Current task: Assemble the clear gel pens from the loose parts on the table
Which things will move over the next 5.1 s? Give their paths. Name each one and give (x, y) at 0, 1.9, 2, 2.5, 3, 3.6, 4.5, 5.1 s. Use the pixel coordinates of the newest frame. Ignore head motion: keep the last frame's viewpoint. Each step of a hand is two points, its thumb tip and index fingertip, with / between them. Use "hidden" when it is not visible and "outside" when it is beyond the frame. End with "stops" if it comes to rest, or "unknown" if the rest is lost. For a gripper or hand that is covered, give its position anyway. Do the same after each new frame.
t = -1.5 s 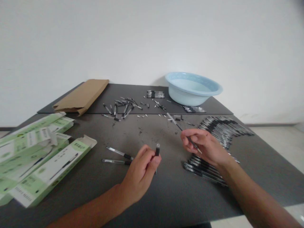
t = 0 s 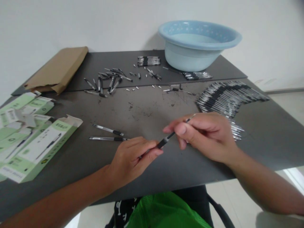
clear pen barrel with black grip: (156, 148) hidden hidden (150, 140) (156, 145) stops
silver cone pen tip: hidden hidden hidden (165, 111) (162, 121) (160, 129) (162, 132) (159, 132)
left hand: (162, 152)/(159, 149) (172, 160)/(165, 149) (158, 158)/(159, 150) (149, 145)/(154, 149) (156, 149)/(160, 151) (155, 150)/(158, 153) (156, 148)/(159, 153) (153, 146)/(160, 156)
right hand: (176, 133)/(168, 139) (143, 79)/(146, 78) (141, 79)/(145, 78) (168, 113)/(158, 107) (162, 121)/(158, 119) (161, 134)/(159, 127) (160, 130)/(146, 125) (153, 145)/(150, 126)

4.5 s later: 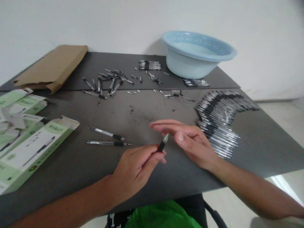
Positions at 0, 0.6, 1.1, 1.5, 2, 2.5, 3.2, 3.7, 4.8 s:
clear pen barrel with black grip: (160, 150) (158, 150) (157, 152) (156, 147) (157, 146) (158, 146) (151, 142) (143, 134) (144, 136)
silver cone pen tip: (166, 137) (164, 137) (162, 134) (160, 131) (162, 132) (162, 133) (153, 129) (143, 118) (147, 122)
left hand: (161, 153)/(164, 159) (158, 152)/(163, 162) (158, 152)/(163, 162) (157, 148)/(161, 160) (157, 149)/(161, 162) (158, 149)/(162, 162) (149, 146)/(159, 153) (140, 137)/(152, 141) (141, 142)/(149, 152)
right hand: (171, 137)/(155, 131) (163, 152)/(159, 131) (155, 141)/(153, 138) (158, 137)/(150, 133) (159, 136)/(149, 136) (159, 138)/(151, 138) (146, 88)/(145, 85) (141, 82)/(145, 78) (153, 83)/(148, 89)

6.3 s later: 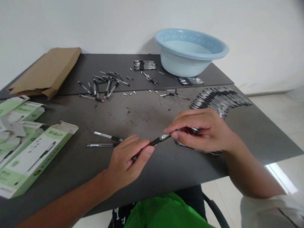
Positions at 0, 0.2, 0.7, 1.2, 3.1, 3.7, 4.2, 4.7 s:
clear pen barrel with black grip: (151, 144) (151, 143) (150, 142) (150, 144) (142, 71) hidden hidden hidden
right hand: (174, 137)/(165, 133) (172, 140)/(161, 135) (171, 138)/(159, 136) (158, 157)/(148, 135) (142, 73)/(142, 71) (142, 72)/(142, 70) (150, 81)/(152, 80) (152, 85)/(155, 83)

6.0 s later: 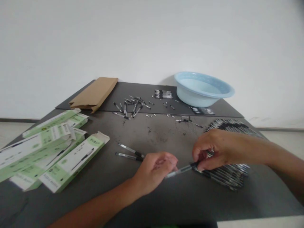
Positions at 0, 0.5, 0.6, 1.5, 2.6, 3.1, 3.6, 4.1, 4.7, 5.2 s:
clear gel pen with black grip: (184, 169) (178, 157) (175, 156) (170, 160) (167, 156) (171, 158) (173, 158) (175, 161) (176, 160) (173, 159)
clear pen cap with clip: hidden (176, 109) (176, 109) hidden (174, 115) (199, 145) (203, 147) (199, 151) (198, 151) (209, 142)
left hand: (175, 158)/(177, 165) (174, 163)/(175, 163) (172, 162)/(174, 163) (164, 167)/(169, 166) (161, 161)/(166, 161) (167, 160)/(171, 158) (170, 160)/(172, 159) (172, 162)/(175, 161) (173, 161)/(175, 161) (169, 162)/(172, 161)
right hand: (200, 171)/(197, 166) (192, 163)/(184, 152) (198, 163)/(181, 137) (171, 109)/(171, 107) (173, 117)/(173, 117) (199, 154)/(195, 145) (204, 155)/(199, 146) (200, 159)/(195, 151) (200, 160)/(193, 151) (212, 145)/(207, 138)

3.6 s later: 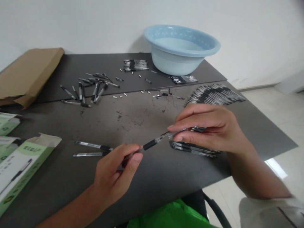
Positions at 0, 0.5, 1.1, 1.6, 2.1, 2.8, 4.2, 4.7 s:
clear gel pen with black grip: (143, 148) (147, 150) (148, 149) (143, 149) (120, 145) (122, 150) (130, 152) (143, 163)
clear pen cap with clip: (172, 132) (168, 139) (166, 139) (183, 121) (141, 161) (142, 159) (150, 161) (162, 180)
silver cone pen tip: hidden hidden hidden hidden hidden hidden (152, 123) (153, 148)
left hand: (137, 153)/(140, 151) (141, 154)/(144, 152) (143, 153)/(145, 151) (137, 156)/(141, 152) (121, 146)/(128, 163) (146, 159)/(129, 159) (153, 161)/(136, 167) (165, 179)/(159, 179)
right hand: (176, 141)/(167, 132) (172, 147)/(163, 139) (171, 148)/(161, 139) (188, 125)/(180, 117) (150, 166)/(144, 156) (150, 139)/(142, 133) (148, 130)/(151, 124) (158, 153)/(150, 148)

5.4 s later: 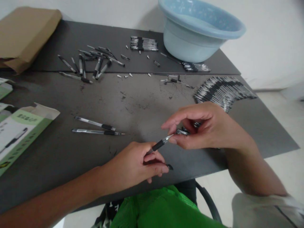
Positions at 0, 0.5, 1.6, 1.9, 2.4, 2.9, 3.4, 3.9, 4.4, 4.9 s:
clear gel pen with black grip: (153, 149) (149, 148) (142, 146) (143, 147) (139, 144) (135, 140) (117, 123) (143, 146) (146, 147) (146, 142)
clear pen cap with clip: (169, 167) (170, 162) (169, 157) (171, 161) (171, 160) (169, 155) (154, 132) (168, 118) (165, 124) (158, 130)
silver cone pen tip: (169, 137) (162, 135) (151, 129) (151, 130) (144, 123) (136, 116) (110, 98) (152, 130) (156, 131) hidden
left hand: (169, 169)/(166, 170) (170, 164)/(167, 165) (169, 160)/(149, 163) (170, 161)/(149, 162) (171, 162)/(148, 164) (168, 155)/(135, 155) (151, 130)/(125, 139) (147, 144)/(139, 166) (149, 148)/(137, 176) (145, 142)/(139, 162)
right hand: (171, 141)/(161, 130) (155, 151)/(154, 136) (147, 141)/(144, 132) (146, 140)/(125, 139) (146, 135)/(134, 126) (153, 133)/(142, 116) (157, 131)/(152, 120) (170, 118)/(170, 104) (167, 122)/(171, 107) (158, 132)/(158, 117)

